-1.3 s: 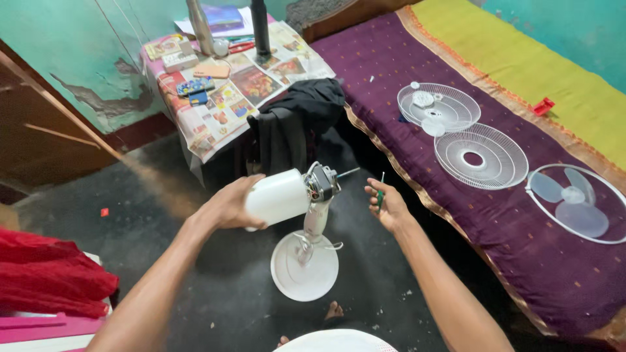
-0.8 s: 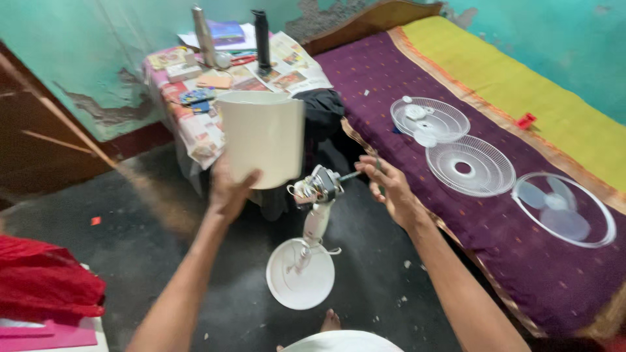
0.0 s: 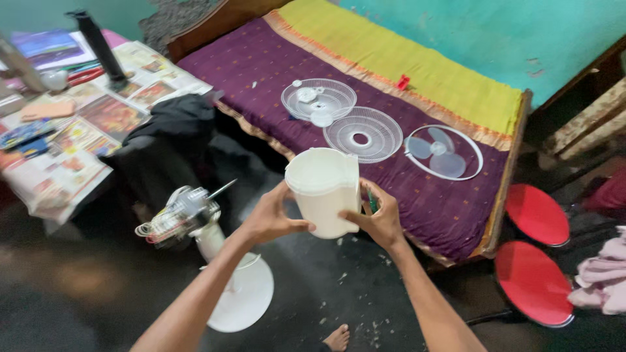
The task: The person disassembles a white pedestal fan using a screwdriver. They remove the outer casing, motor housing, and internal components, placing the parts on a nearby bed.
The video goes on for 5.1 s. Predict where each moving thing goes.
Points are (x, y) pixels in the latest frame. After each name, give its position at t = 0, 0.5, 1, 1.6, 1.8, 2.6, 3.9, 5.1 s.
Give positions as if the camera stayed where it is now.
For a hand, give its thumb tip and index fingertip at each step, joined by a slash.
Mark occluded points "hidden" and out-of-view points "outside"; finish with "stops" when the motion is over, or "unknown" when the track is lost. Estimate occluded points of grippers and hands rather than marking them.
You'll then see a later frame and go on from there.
white plastic motor cover: (325, 193) (375, 180) (362, 131) (352, 117) stops
green-handled screwdriver: (372, 200) (409, 173) (387, 132) (380, 122) (380, 116) (370, 142) (241, 224) (174, 177)
white pedestal fan stand with motor: (210, 242) (210, 242) (210, 242) (210, 242) (210, 242) (210, 242) (210, 242) (180, 230)
left hand: (310, 218)/(304, 179) (328, 138)/(328, 136) (315, 110)/(313, 111) (309, 101)/(307, 103) (309, 106)/(307, 107) (316, 193)/(307, 191) (198, 329)/(185, 326) (188, 206)/(173, 205)
right hand: (347, 208)/(356, 185) (396, 169)/(393, 177) (380, 126)/(379, 131) (376, 113)/(373, 117) (376, 106)/(372, 109) (361, 134)/(355, 133) (227, 223)/(229, 224) (160, 183)/(167, 184)

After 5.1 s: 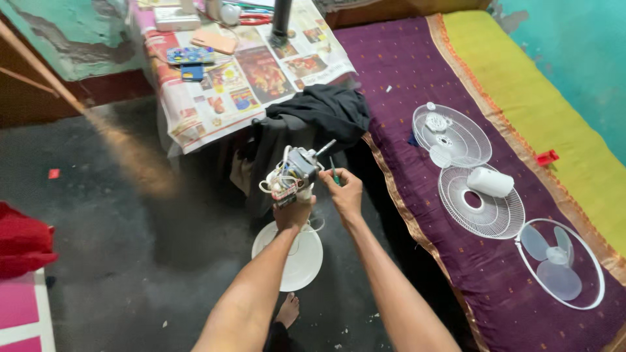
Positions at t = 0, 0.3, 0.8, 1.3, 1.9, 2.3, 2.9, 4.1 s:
green-handled screwdriver: (335, 175) (348, 175) (314, 198) (279, 197) (272, 185) (275, 196) (359, 259) (308, 336)
white pedestal fan stand with motor: (294, 213) (300, 212) (278, 212) (254, 212) (253, 208) (247, 218) (270, 259) (277, 346)
left hand: (317, 198)/(300, 187) (322, 202)/(316, 196) (280, 207)/(275, 196) (267, 192)/(252, 172) (266, 185)/(248, 168) (257, 199)/(246, 191) (277, 230)/(261, 225) (291, 313)/(266, 305)
right hand: (320, 174)/(323, 177) (334, 176)/(337, 178) (314, 205)/(307, 197) (278, 199)/(275, 192) (269, 185)/(268, 180) (273, 199)/(270, 199) (358, 265)/(349, 261) (316, 345)/(305, 337)

